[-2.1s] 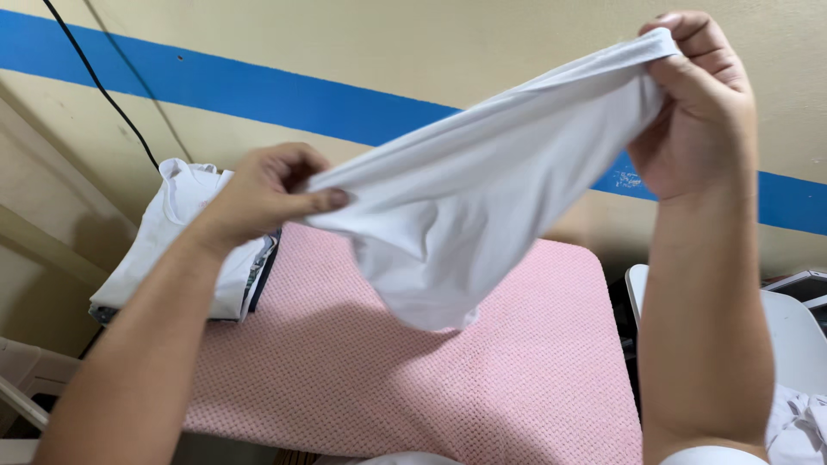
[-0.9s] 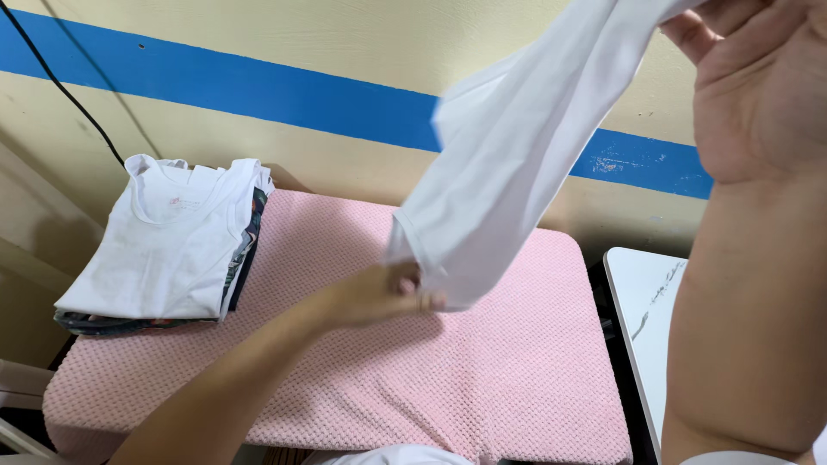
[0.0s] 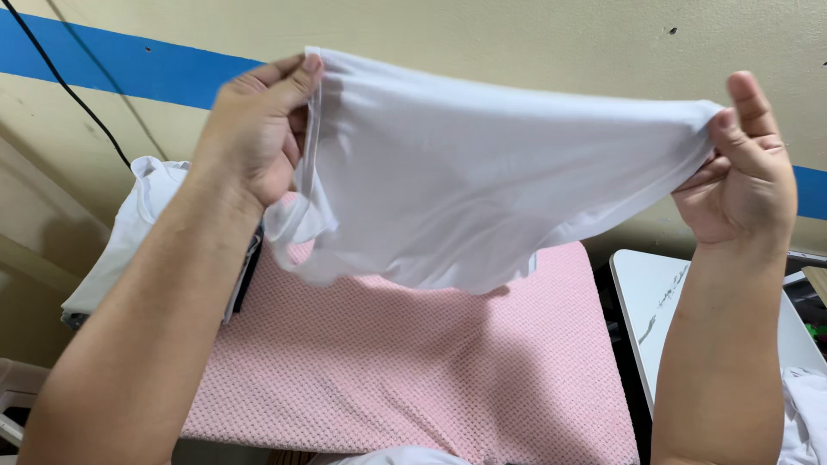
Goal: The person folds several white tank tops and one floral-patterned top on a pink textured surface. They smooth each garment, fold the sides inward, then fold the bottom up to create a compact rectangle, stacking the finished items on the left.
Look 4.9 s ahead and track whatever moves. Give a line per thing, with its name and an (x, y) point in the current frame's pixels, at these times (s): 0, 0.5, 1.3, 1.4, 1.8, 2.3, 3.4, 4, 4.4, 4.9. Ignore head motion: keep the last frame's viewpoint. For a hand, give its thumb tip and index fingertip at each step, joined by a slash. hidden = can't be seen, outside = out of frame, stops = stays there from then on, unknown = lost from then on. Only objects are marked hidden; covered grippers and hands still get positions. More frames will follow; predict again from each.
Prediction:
white tank top: (472, 181) (494, 204) (556, 206) (516, 264) (482, 324) (473, 322) (460, 325) (458, 336) (441, 329) (429, 328)
left hand: (316, 49)/(333, 56) (355, 45)/(360, 51) (375, 194)/(378, 156) (372, 308)/(390, 285) (377, 401)/(388, 377) (341, 297)/(344, 283) (271, 339)/(263, 336) (413, 285)/(393, 272) (343, 232)/(338, 231) (334, 257)/(327, 238)
right hand: (715, 119)/(733, 96) (726, 189)/(776, 140) outside (767, 360)/(794, 336) (614, 447)/(608, 422) (493, 371)/(519, 331) (502, 380)/(526, 344) (430, 282)/(441, 252) (428, 285)/(436, 257) (422, 276)/(423, 259)

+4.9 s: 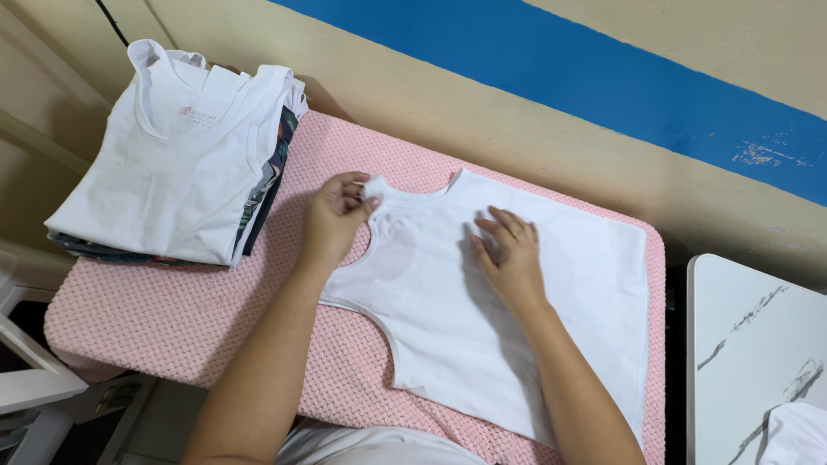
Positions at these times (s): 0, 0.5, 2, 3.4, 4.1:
white tank top: (472, 297) (497, 288) (496, 299) stops
left hand: (378, 203)/(372, 180) (391, 200)/(382, 192) (447, 198)/(445, 183) (537, 238)/(528, 200) (521, 217)/(517, 182)
right hand: (472, 239)/(477, 219) (393, 190)/(397, 190) (650, 222)/(639, 228) (660, 247)/(670, 227) (520, 243)/(531, 212)

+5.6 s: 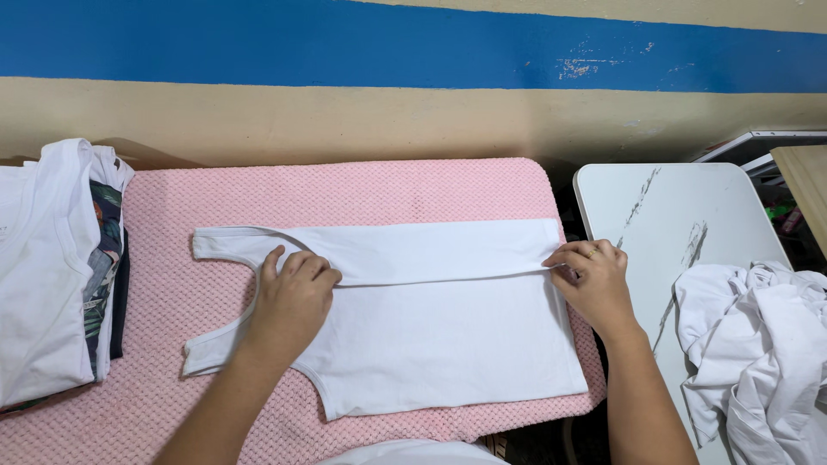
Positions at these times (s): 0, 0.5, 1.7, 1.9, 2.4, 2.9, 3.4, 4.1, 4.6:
white tank top: (407, 310) (408, 310) (403, 295) (402, 278) (400, 276) (392, 283) (337, 279) (274, 276) (119, 304)
left hand: (328, 288)/(335, 272) (394, 262)/(379, 225) (344, 379)/(339, 381) (345, 288)/(345, 292) (342, 303)/(336, 277) (341, 316)/(333, 286) (295, 281)/(293, 241) (308, 290)/(313, 262) outside/(42, 259)
right hand: (551, 277)/(549, 269) (433, 266)/(454, 219) (572, 369)/(572, 358) (574, 292)/(571, 282) (547, 274)/(558, 259) (525, 269)/(525, 241) (380, 271)/(371, 244) (335, 306)/(337, 238) (336, 253)/(341, 209)

